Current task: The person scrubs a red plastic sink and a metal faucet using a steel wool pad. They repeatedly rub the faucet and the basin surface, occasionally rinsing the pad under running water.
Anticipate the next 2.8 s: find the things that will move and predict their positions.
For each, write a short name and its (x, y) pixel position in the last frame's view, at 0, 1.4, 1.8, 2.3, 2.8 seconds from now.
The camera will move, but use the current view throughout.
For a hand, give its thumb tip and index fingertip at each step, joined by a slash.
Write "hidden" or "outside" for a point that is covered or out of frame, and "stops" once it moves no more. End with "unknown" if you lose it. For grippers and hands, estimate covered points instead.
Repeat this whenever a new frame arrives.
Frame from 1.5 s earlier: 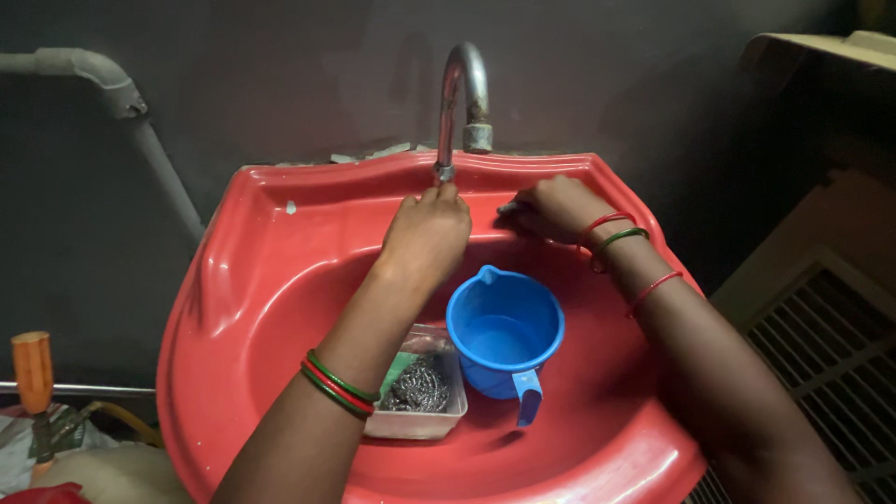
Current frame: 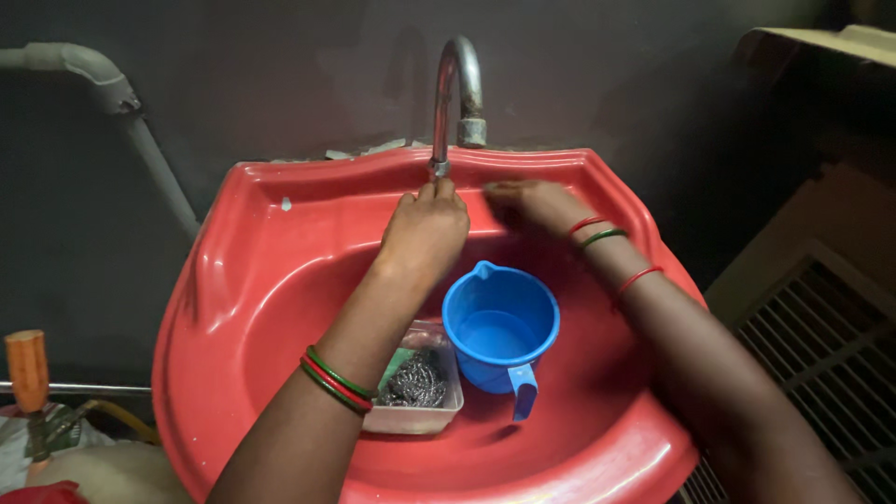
small dark scouring pad: (497, 204) (469, 171) (555, 175) (497, 160) (476, 167)
right hand: (502, 208)/(484, 201) (475, 203)/(454, 185) (557, 181)/(548, 173) (513, 182)/(500, 152) (480, 193)/(475, 162)

